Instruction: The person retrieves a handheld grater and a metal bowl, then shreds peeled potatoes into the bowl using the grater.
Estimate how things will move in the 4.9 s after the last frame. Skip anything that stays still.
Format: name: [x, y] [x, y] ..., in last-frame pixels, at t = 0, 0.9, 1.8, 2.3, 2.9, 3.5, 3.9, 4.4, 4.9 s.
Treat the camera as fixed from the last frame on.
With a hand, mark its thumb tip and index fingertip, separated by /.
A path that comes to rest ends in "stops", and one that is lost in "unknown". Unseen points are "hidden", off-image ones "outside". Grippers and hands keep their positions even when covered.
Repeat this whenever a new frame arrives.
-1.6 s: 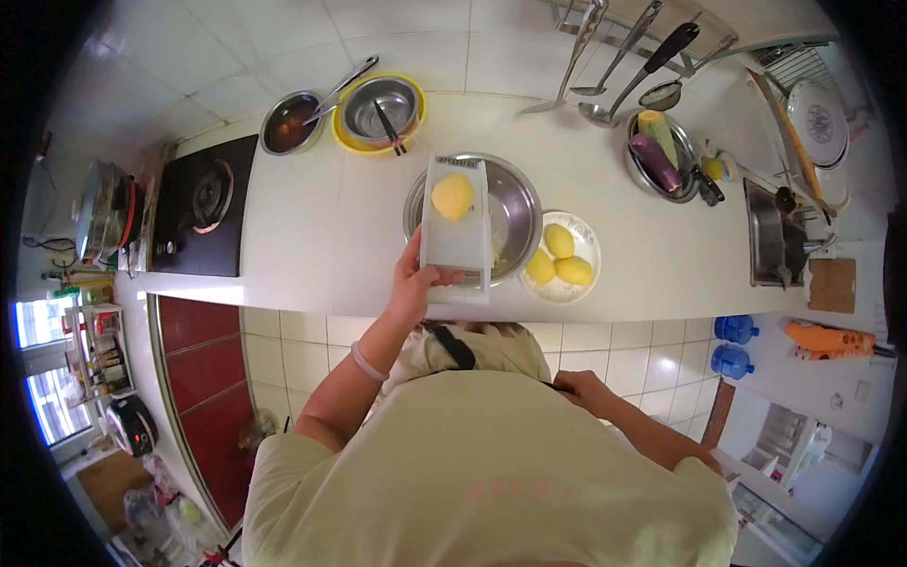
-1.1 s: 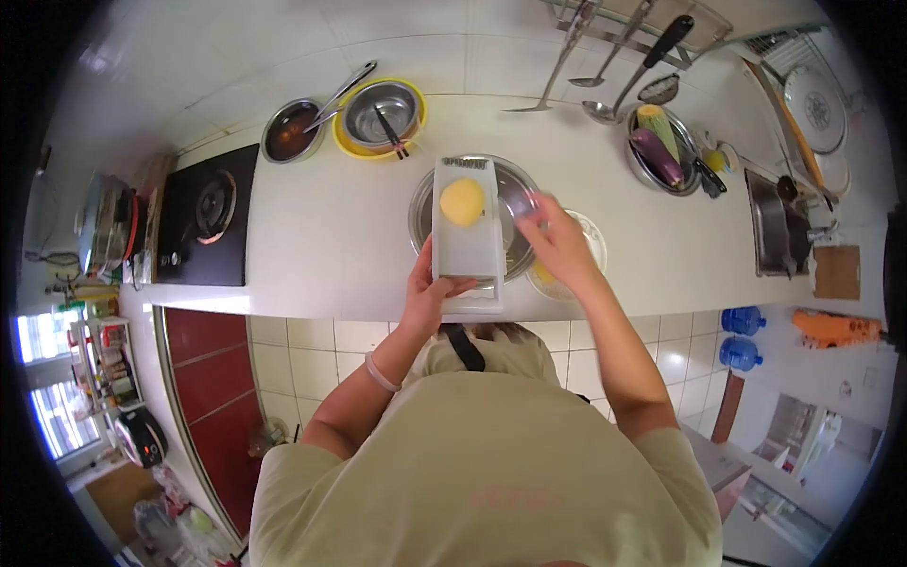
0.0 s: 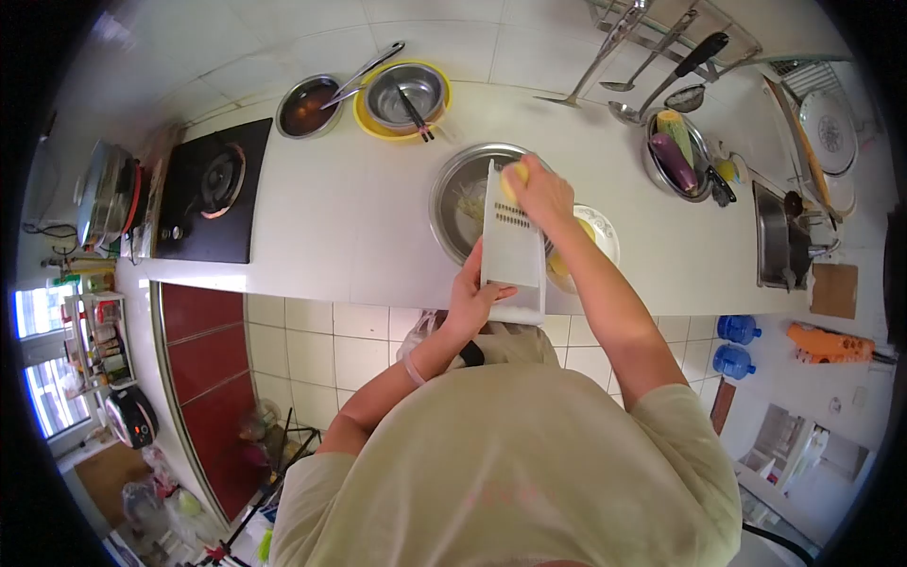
white plastic grater: [514, 244] [503, 236] [495, 230] [506, 236] [510, 248] [502, 244] [506, 244] [504, 245] [499, 238]
peeled yellow potato: [517, 180] [504, 217] [515, 211] [511, 195] [524, 182] [518, 225] [519, 213] [519, 226] [514, 237]
left hand: [497, 287]/[488, 236] [485, 279]/[479, 227] [484, 268]/[467, 226] [490, 279]/[475, 232] [498, 288]/[484, 240] [491, 286]/[481, 235] [495, 287]/[483, 237] [490, 284]/[483, 236] [487, 277]/[478, 227]
right hand: [509, 171]/[526, 165] [495, 209]/[512, 195] [514, 199]/[513, 200] [500, 185]/[515, 177] [527, 168]/[537, 165] [520, 201]/[530, 196] [520, 194]/[532, 189] [517, 207]/[528, 202] [513, 219]/[523, 210]

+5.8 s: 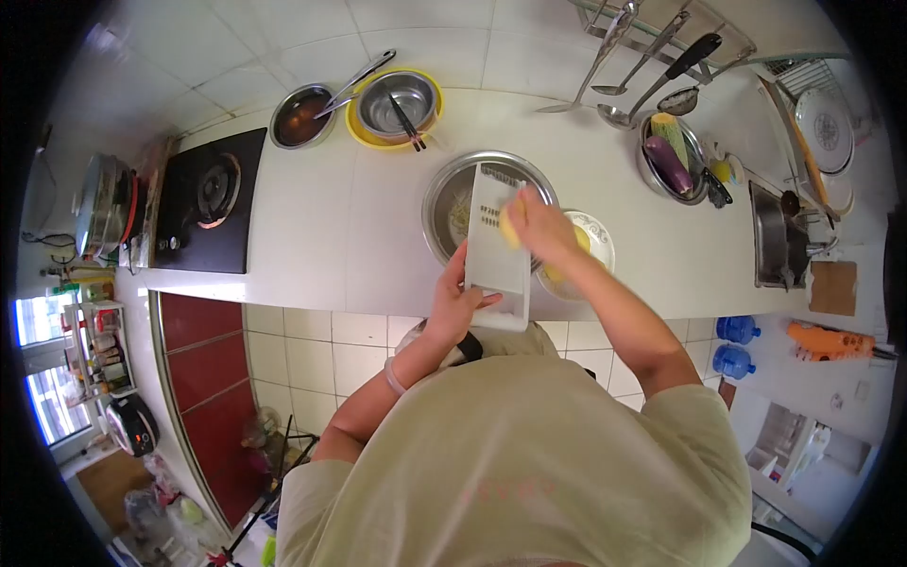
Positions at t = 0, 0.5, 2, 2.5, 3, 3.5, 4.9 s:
peeled yellow potato: [513, 224] [506, 238] [507, 244] [507, 229] [510, 220] [513, 210] [517, 189]
right hand: [513, 203]/[526, 199] [501, 219]/[516, 216] [509, 211]/[522, 204] [505, 209]/[518, 207] [508, 199]/[522, 198] [513, 191]/[529, 191] [517, 170]/[534, 172]

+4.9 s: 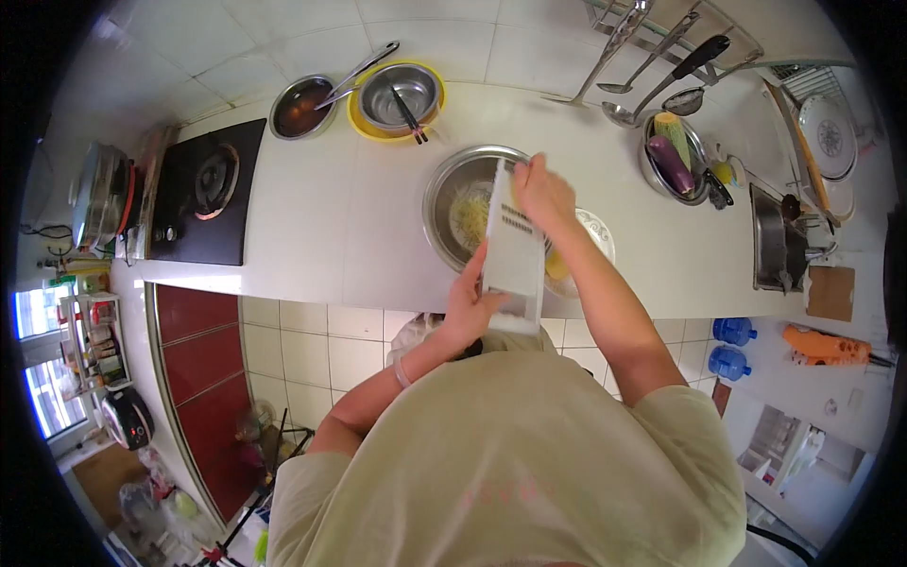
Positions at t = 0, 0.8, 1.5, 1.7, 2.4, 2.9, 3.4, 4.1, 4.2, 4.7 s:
peeled yellow potato: [520, 184] [504, 230] [509, 201] [518, 191] [496, 206] [495, 199] [506, 185] [520, 168] hidden hidden
left hand: [499, 298]/[492, 241] [498, 290]/[480, 235] [501, 299]/[485, 242] [489, 300]/[486, 242] [486, 286]/[476, 227] [488, 286]/[479, 229] [489, 287]/[480, 229] [492, 298]/[489, 239] stops
right hand: [521, 165]/[538, 167] [506, 199]/[525, 199] [509, 190]/[524, 189] [518, 175]/[533, 176] [489, 205]/[510, 198] [497, 183]/[510, 182] [492, 217]/[510, 210] [523, 155]/[538, 158] [511, 179]/[526, 178] [510, 173]/[525, 174]

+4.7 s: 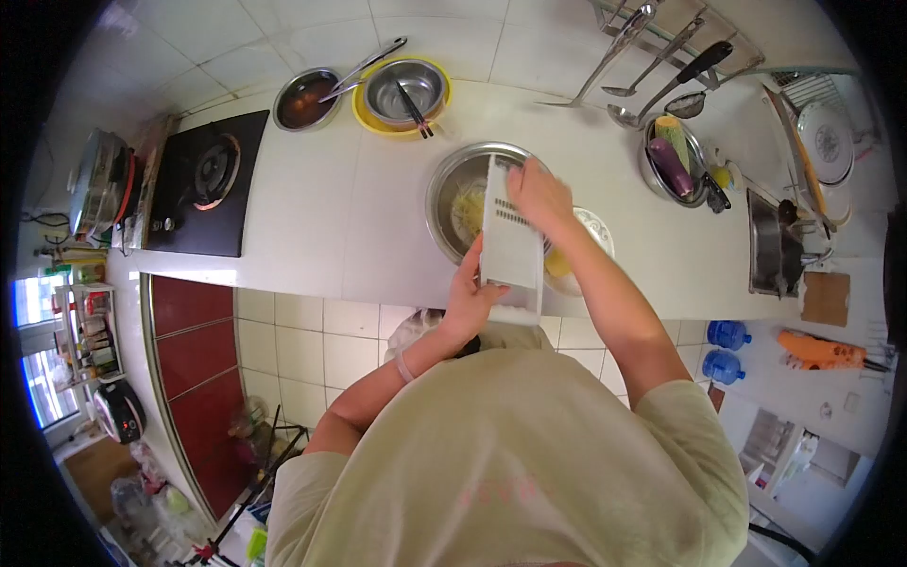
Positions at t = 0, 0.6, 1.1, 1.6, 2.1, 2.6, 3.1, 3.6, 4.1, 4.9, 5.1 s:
white plastic grater: [513, 241] [501, 238] [499, 235] [484, 229] [511, 245] [513, 248] [514, 241] [524, 248] [519, 246] [503, 234] [519, 244]
peeled yellow potato: hidden hidden [514, 191] [499, 220] [510, 177] [518, 172] [526, 167] [534, 166] [530, 166] [510, 230] [534, 165]
left hand: [503, 289]/[488, 234] [493, 281]/[478, 230] [492, 280]/[474, 230] [480, 269]/[460, 221] [493, 288]/[485, 236] [499, 288]/[488, 236] [503, 284]/[488, 227] [510, 296]/[499, 240] [507, 296]/[493, 238] [498, 284]/[484, 226] [503, 294]/[499, 233]
right hand: [516, 168]/[530, 171] [497, 213]/[514, 211] [516, 164]/[516, 174] [497, 211]/[506, 200] [506, 164]/[519, 167] [523, 158]/[532, 163] [525, 155]/[535, 154] [538, 156]/[549, 160] [530, 155]/[543, 158] [509, 214]/[525, 216] [536, 156]/[548, 163]

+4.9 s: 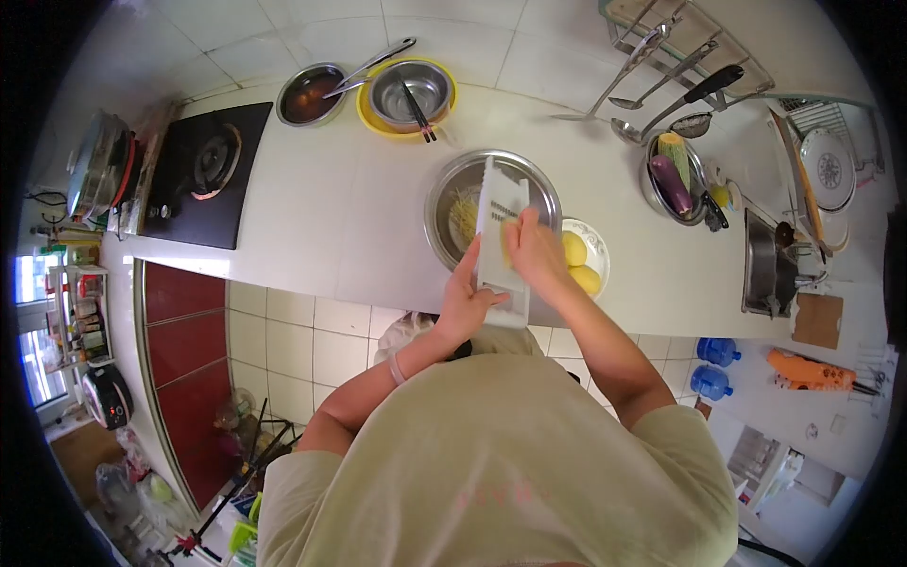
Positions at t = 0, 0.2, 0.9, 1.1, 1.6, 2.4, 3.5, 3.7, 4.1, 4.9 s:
white plastic grater: [502, 245] [517, 256] [515, 249] [526, 253] [533, 257] [528, 243] [516, 242] [520, 250] [519, 250] [509, 240]
peeled yellow potato: [509, 241] [536, 177] [518, 236] [534, 199] [541, 193] hidden [520, 205] [531, 177] [526, 174] hidden
left hand: [493, 295]/[483, 236] [498, 306]/[497, 244] [505, 294]/[494, 238] [510, 298]/[503, 242] [516, 303]/[510, 247] [515, 289]/[506, 236] [503, 288]/[495, 233] [501, 294]/[493, 239] [504, 294]/[494, 241] [499, 284]/[483, 233]
right hand: [508, 225]/[524, 228] [539, 168]/[551, 175] [527, 210]/[539, 213] [535, 188]/[548, 193] [548, 181]/[559, 188] [530, 225]/[541, 228] [520, 196]/[528, 198] [535, 171]/[542, 175] [526, 167]/[534, 171] [510, 211]/[518, 212]

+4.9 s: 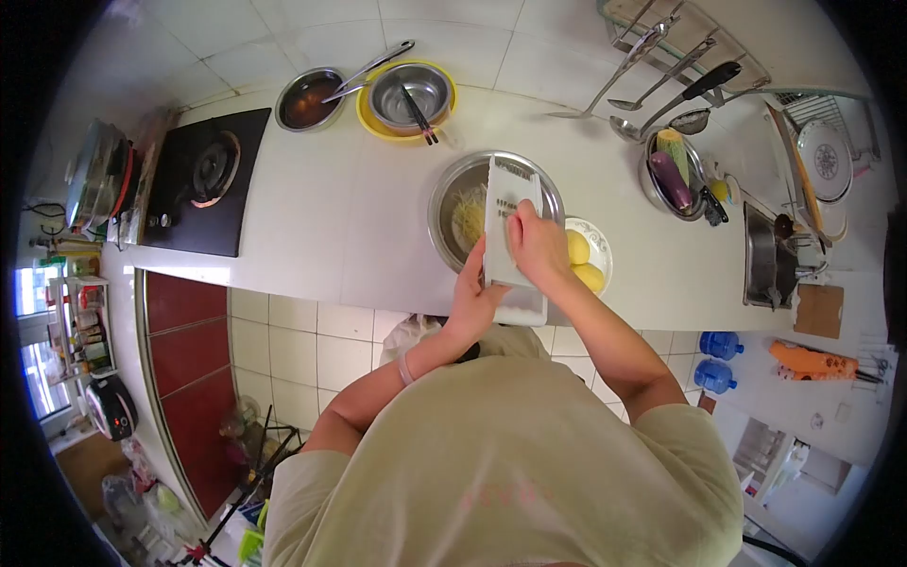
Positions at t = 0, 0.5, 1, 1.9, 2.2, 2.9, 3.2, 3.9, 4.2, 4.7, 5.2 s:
white plastic grater: [514, 240] [511, 238] [516, 236] [497, 226] [506, 234] [507, 237] [492, 221] [499, 249] [501, 275] [497, 267] [485, 261]
peeled yellow potato: hidden hidden [513, 194] [498, 198] [511, 173] [515, 175] [499, 211] [527, 182] [534, 336] [528, 476] hidden
left hand: [506, 284]/[489, 234] [502, 285]/[487, 232] [504, 281]/[489, 229] [486, 278]/[476, 222] [494, 287]/[486, 231] [490, 283]/[485, 228] [478, 270]/[470, 216] [471, 289]/[477, 238] [479, 293]/[485, 241] [466, 291]/[485, 250] [457, 293]/[470, 249]
right hand: [515, 211]/[523, 212] [510, 218]/[519, 220] [516, 196]/[526, 199] [500, 211]/[510, 210] [511, 177]/[522, 179] [514, 175]/[522, 179] [493, 222]/[504, 224] [520, 187]/[531, 193] [577, 248]/[576, 255] [530, 479]/[532, 477] [611, 319]/[618, 308]

